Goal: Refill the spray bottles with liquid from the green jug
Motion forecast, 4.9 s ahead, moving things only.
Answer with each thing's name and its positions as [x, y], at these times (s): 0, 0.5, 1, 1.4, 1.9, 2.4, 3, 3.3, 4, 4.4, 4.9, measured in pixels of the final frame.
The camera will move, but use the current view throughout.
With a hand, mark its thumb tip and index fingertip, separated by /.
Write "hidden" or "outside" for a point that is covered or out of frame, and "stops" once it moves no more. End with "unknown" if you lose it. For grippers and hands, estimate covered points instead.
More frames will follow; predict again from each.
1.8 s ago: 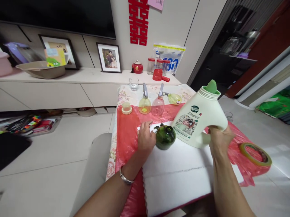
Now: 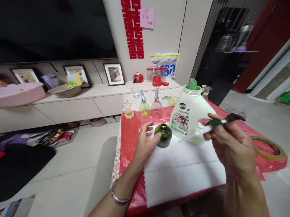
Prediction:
dark green round bottle: [163, 135] [162, 134] [167, 143] [168, 143] [168, 144] [167, 144] [164, 143] stops
dark green pump head with tube: [218, 122] [217, 121] [209, 119] [183, 123] [176, 124] [170, 130] stops
left hand: [161, 133]/[154, 124] [169, 143]/[158, 126] [174, 155]/[162, 133] [175, 156]/[162, 132] [176, 157]/[162, 132] [176, 156]/[163, 132] [172, 149]/[164, 130] [173, 150]/[166, 132] stops
right hand: [214, 126]/[211, 117] [217, 122]/[212, 114] [206, 124]/[208, 112] [182, 129]/[181, 118] [173, 130]/[173, 129] [168, 135]/[168, 135] [166, 138]/[167, 134] [168, 137]/[169, 135] [168, 137]/[167, 132] [166, 138]/[168, 132] [165, 138]/[167, 132]

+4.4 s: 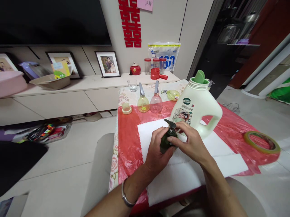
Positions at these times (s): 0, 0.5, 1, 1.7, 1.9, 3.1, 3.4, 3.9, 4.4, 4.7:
left hand: [176, 147]/[170, 129] [175, 147]/[169, 129] [176, 147]/[169, 129] [176, 147]/[169, 129] [176, 147]/[169, 128] [176, 147]/[170, 129] [176, 147]/[169, 129] [176, 147]/[170, 129] [175, 147]/[170, 129] [160, 136]/[160, 128]

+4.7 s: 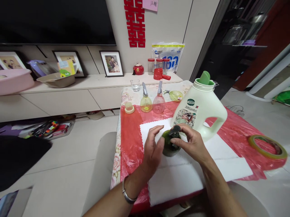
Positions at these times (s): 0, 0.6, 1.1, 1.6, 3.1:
dark green round bottle: [170, 143] [169, 143] [169, 143] [169, 143] [179, 138]
dark green pump head with tube: [175, 131] [175, 131] [175, 132] [175, 131] [199, 123]
left hand: [163, 137]/[163, 128] [149, 128]/[148, 128] [147, 127]/[148, 128] [148, 127]/[146, 135] [166, 134]/[171, 131]
right hand: [171, 138]/[172, 131] [171, 139]/[172, 131] [170, 145]/[168, 128] [167, 154]/[170, 123] [177, 147]/[191, 114]

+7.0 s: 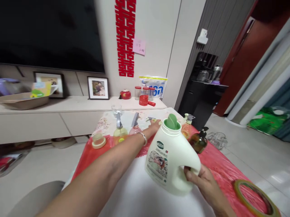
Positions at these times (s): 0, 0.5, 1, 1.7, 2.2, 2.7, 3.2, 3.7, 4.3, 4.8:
ribbed yellow spray bottle: [157, 122] [160, 115] [162, 109] [137, 155] [146, 182] [146, 181] [147, 185] outside outside [140, 216]
grey trigger spray head: [150, 119] [158, 109] [164, 101] [130, 122] [140, 154] [139, 155] [142, 160] [119, 186] [112, 192] [116, 181]
right hand: [186, 172]/[184, 172] [187, 172]/[182, 169] [187, 174]/[180, 167] [210, 172]/[203, 152] [133, 194]/[140, 166] [134, 188]/[139, 168] [129, 202]/[136, 171] outside/[111, 201] outside outside/[115, 200]

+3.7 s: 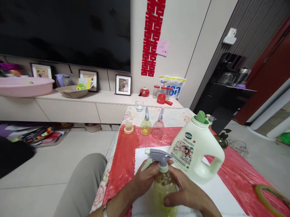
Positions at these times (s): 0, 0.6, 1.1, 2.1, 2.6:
ribbed yellow spray bottle: [164, 194] [163, 195] [164, 189] [166, 192] [186, 203]
grey trigger spray head: [159, 158] [156, 160] [156, 154] [148, 142] [141, 139]
left hand: [161, 166]/[171, 163] [161, 169]/[167, 164] [159, 162]/[166, 162] [151, 152]/[150, 149] [143, 143]/[143, 143]
right hand: [165, 209]/[152, 167] [164, 213]/[152, 178] [162, 201]/[153, 168] [160, 196]/[156, 178] outside/[169, 184]

